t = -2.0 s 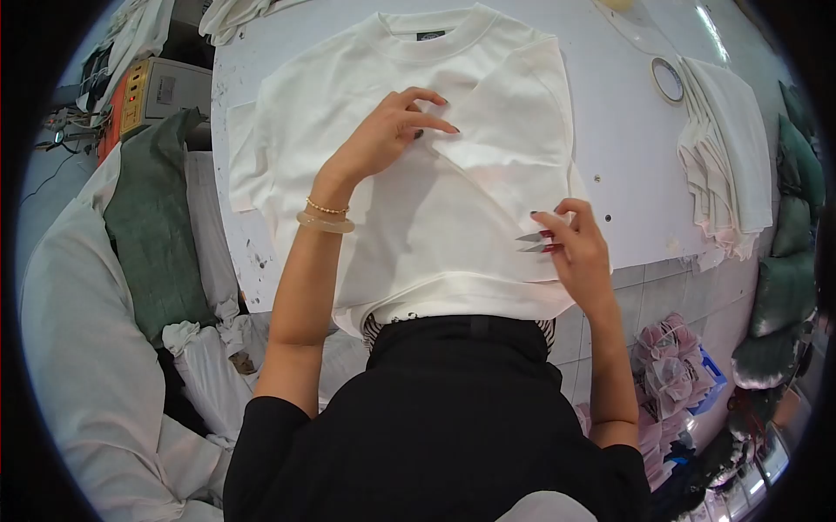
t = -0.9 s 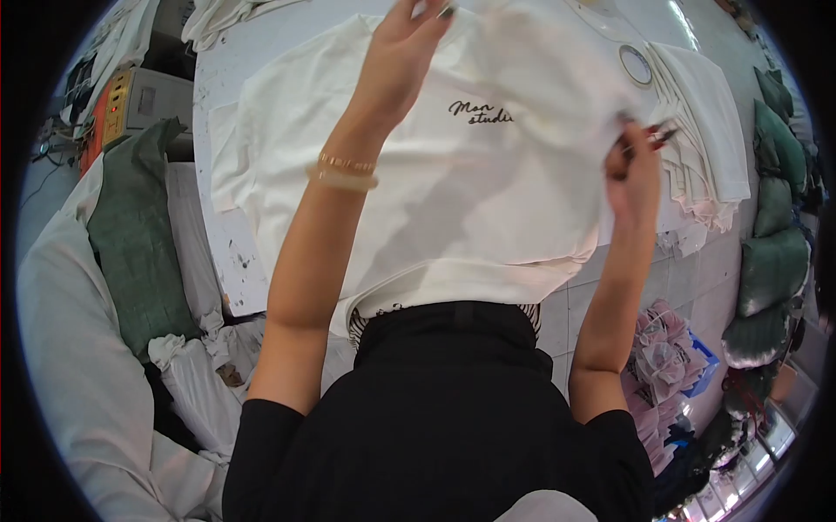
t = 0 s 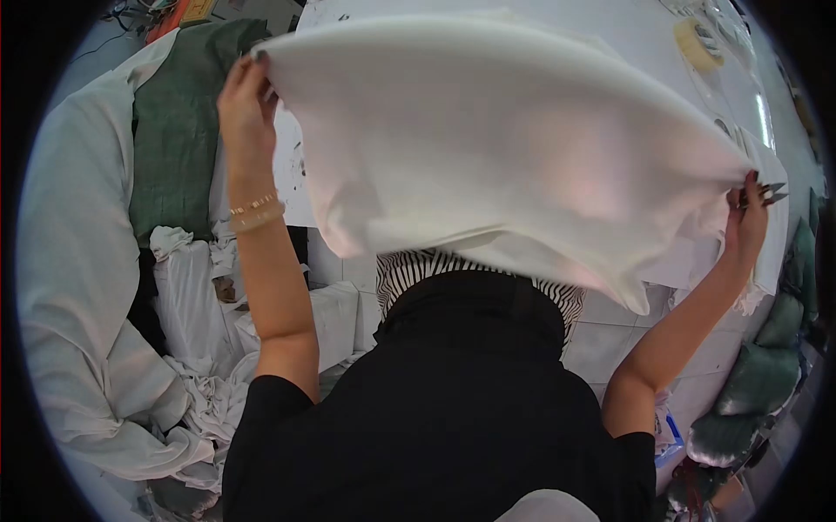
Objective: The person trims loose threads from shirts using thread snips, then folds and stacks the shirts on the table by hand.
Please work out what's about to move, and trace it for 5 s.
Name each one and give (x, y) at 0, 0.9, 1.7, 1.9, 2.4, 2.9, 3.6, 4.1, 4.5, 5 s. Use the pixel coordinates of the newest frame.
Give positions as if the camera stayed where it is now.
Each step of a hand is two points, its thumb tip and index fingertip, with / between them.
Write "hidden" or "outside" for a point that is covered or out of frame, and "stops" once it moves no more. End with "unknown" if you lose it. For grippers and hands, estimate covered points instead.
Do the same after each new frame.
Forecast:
white printed T-shirt: (483, 144) (497, 112) (499, 124) (510, 118) (508, 83) (514, 80) (517, 70) (536, 63) (523, 60) (521, 57)
red thread snips: (764, 196) (702, 247) (699, 214) (698, 206) (695, 185) (696, 182) (706, 173) (702, 160) (665, 156) (683, 163)
left hand: (258, 50)/(265, 45) (276, 174)/(282, 179) (305, 158)/(319, 130) (311, 157)/(326, 132) (320, 104)/(323, 103) (317, 111)/(322, 104) (328, 107)/(335, 99) (338, 82)/(334, 72) (612, 120)/(618, 133) (618, 118)/(624, 118)
right hand: (751, 166)/(752, 178) (691, 239)/(683, 231) (673, 236)/(668, 210) (667, 236)/(663, 210) (678, 179)/(675, 178) (685, 182)/(676, 184) (683, 167)/(682, 157) (676, 153)/(672, 150) (645, 156)/(644, 142) (668, 178)/(690, 145)

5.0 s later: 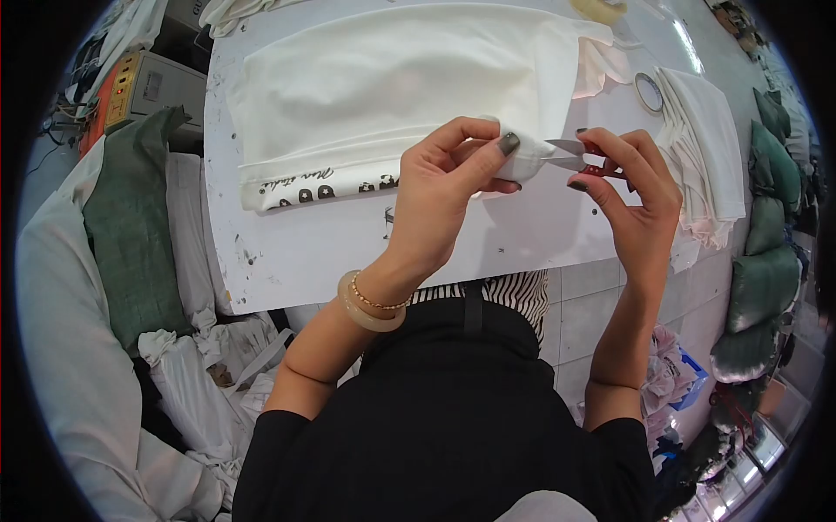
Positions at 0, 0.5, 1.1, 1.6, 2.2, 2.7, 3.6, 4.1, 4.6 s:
white printed T-shirt: (405, 94) (405, 92) (406, 92) (400, 93) (415, 92) (377, 135) outside outside outside
red thread snips: (584, 158) (571, 155) (576, 153) (641, 124) (630, 126) stops
left hand: (498, 140)/(508, 134) (502, 143)/(513, 139) (498, 136)/(507, 131) (513, 152)/(525, 149) (281, 51)/(276, 39) (232, 241)/(234, 227) unknown
right hand: (573, 179)/(589, 134) (570, 175)/(585, 130) (575, 171)/(578, 132) (624, 129)/(626, 95) (579, 31)/(570, 9) (598, 170)/(602, 166) unknown

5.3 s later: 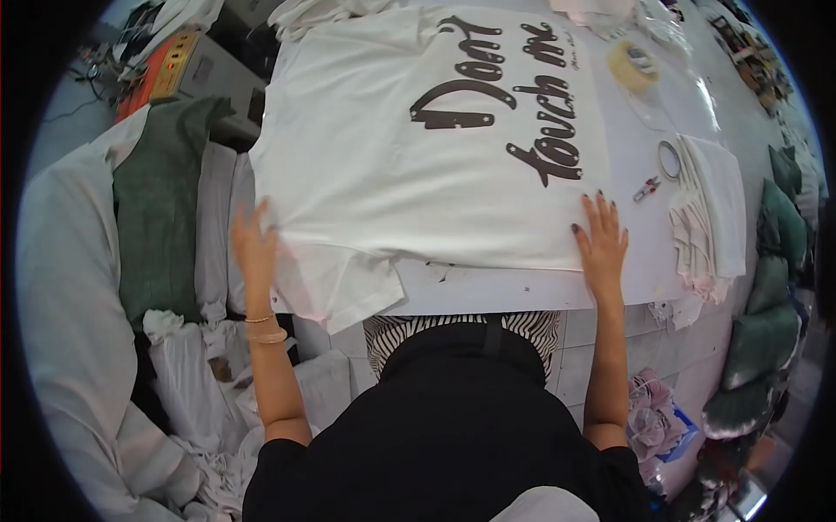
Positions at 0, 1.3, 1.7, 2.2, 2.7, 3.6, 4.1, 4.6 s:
white printed T-shirt: (431, 150) (422, 179) (420, 133) (451, 155) (460, 149) (441, 160) (426, 163) (410, 163)
left hand: (268, 229)/(260, 202) (313, 334)/(327, 327) (258, 170)/(254, 155) (294, 207)/(295, 211) (298, 141)/(302, 140) (287, 235)/(277, 241) (297, 183)/(290, 177) (275, 167)/(324, 173)
right hand: (578, 230)/(586, 199) (639, 258)/(637, 254) (635, 160)/(631, 156) (630, 215)/(631, 220) (632, 186)/(634, 192) (629, 209)/(636, 215) (390, 140)/(401, 128) (376, 130)/(362, 120)

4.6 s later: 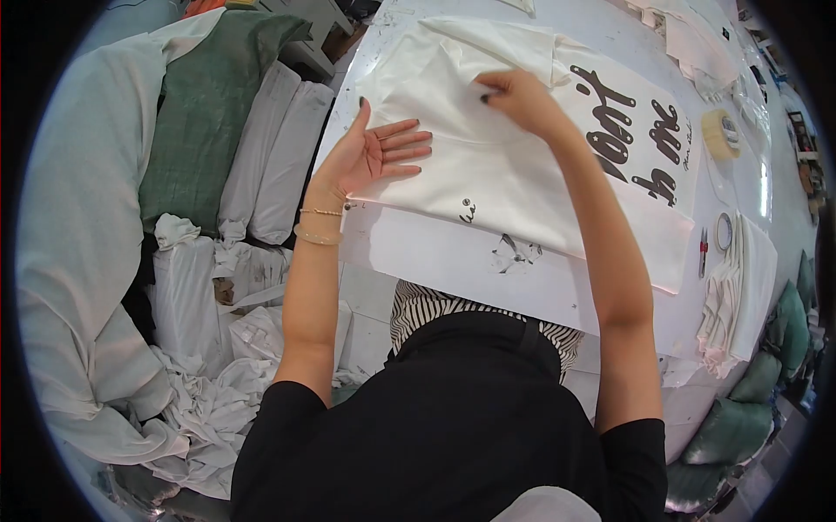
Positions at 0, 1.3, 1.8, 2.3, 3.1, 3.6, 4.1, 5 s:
white printed T-shirt: (503, 146) (555, 159) (556, 173) (562, 172) (550, 164) (548, 164) (549, 164) (539, 160)
red thread snips: (703, 251) (703, 251) (703, 251) (707, 244) (704, 267) (684, 263) (685, 261) hidden
left hand: (370, 101)/(418, 125) (346, 179)/(337, 179) (335, 183)/(323, 188) (366, 136)/(359, 122) (678, 236)/(674, 232) (680, 235)/(674, 231) (682, 235)/(675, 232) (497, 38)/(493, 19)
right hand: (488, 102)/(474, 87) (674, 279)/(673, 285) (679, 271)/(681, 264) (712, 250)/(717, 246) (704, 272)/(706, 276) (685, 268)/(688, 271) (687, 261)/(690, 265) (673, 114)/(669, 100)

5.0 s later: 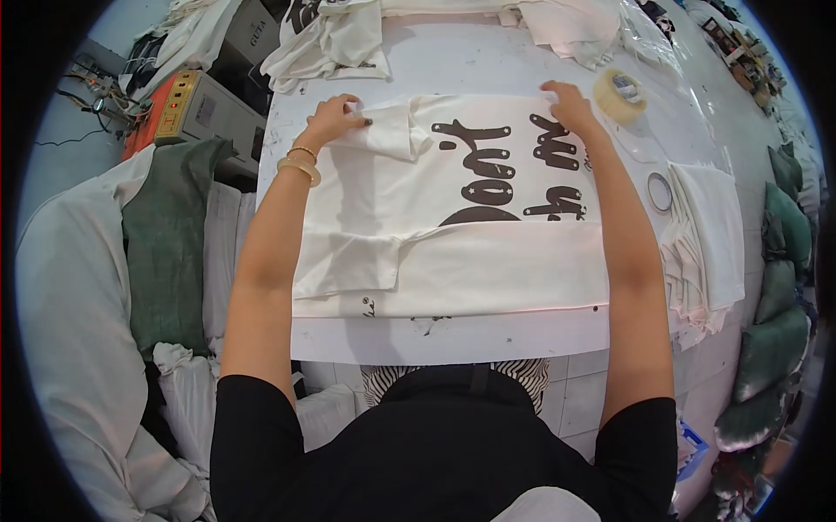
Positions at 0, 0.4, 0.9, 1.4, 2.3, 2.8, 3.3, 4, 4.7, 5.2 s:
white printed T-shirt: (451, 209) (441, 207) (441, 239) (449, 242) (444, 241) (450, 243) (458, 244) (429, 241) (411, 245) (416, 248)
left hand: (362, 120)/(356, 101) (273, 134)/(277, 118) (272, 237)/(273, 228) (273, 298)/(274, 300) (285, 251)/(277, 249) (407, 227)/(425, 224) (480, 200)/(486, 169) (273, 180)/(259, 175) (302, 243)/(305, 232) (327, 285)/(322, 256)
right hand: (554, 107)/(546, 95) (596, 136)/(598, 132) (610, 224)/(601, 215) (616, 290)/(613, 293) (606, 240)/(611, 234) (608, 227)/(602, 222) (494, 195)/(495, 161) (578, 185)/(600, 167) (377, 205)/(373, 196) (379, 213)/(365, 202)

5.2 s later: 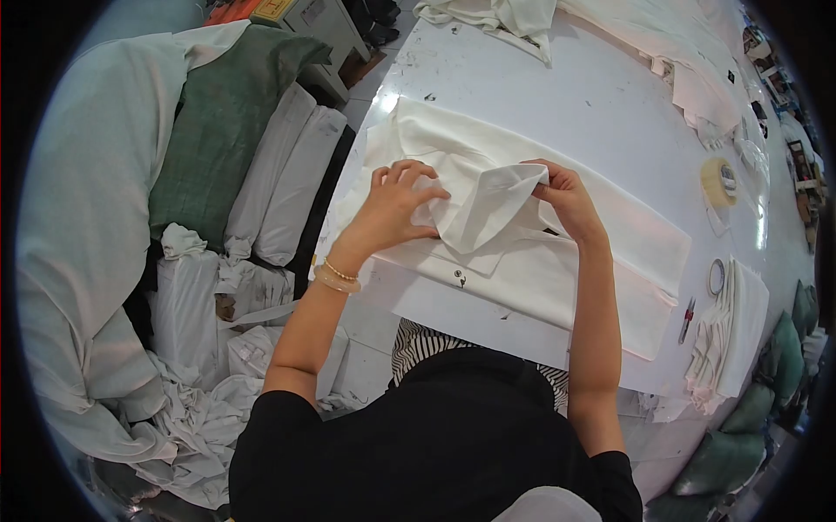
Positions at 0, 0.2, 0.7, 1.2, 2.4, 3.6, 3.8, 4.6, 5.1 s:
white printed T-shirt: (516, 232) (515, 233) (510, 225) (518, 229) (548, 241) (558, 210) (558, 208) (559, 209) (576, 219)
left hand: (432, 233)/(444, 201) (434, 203)/(440, 183) (421, 148)/(424, 126) (462, 143)/(449, 109) (494, 231)/(507, 185) (548, 337)/(553, 291) (551, 332)/(555, 289) (555, 143)/(551, 122) (506, 172)/(498, 171)
right hand: (528, 188)/(516, 171) (529, 189)/(519, 176) (524, 163)/(534, 146) (503, 179)/(514, 146) (678, 290)/(675, 292) (492, 179)/(499, 170) (487, 178)/(495, 170) (623, 282)/(625, 287) (531, 249)/(543, 210)

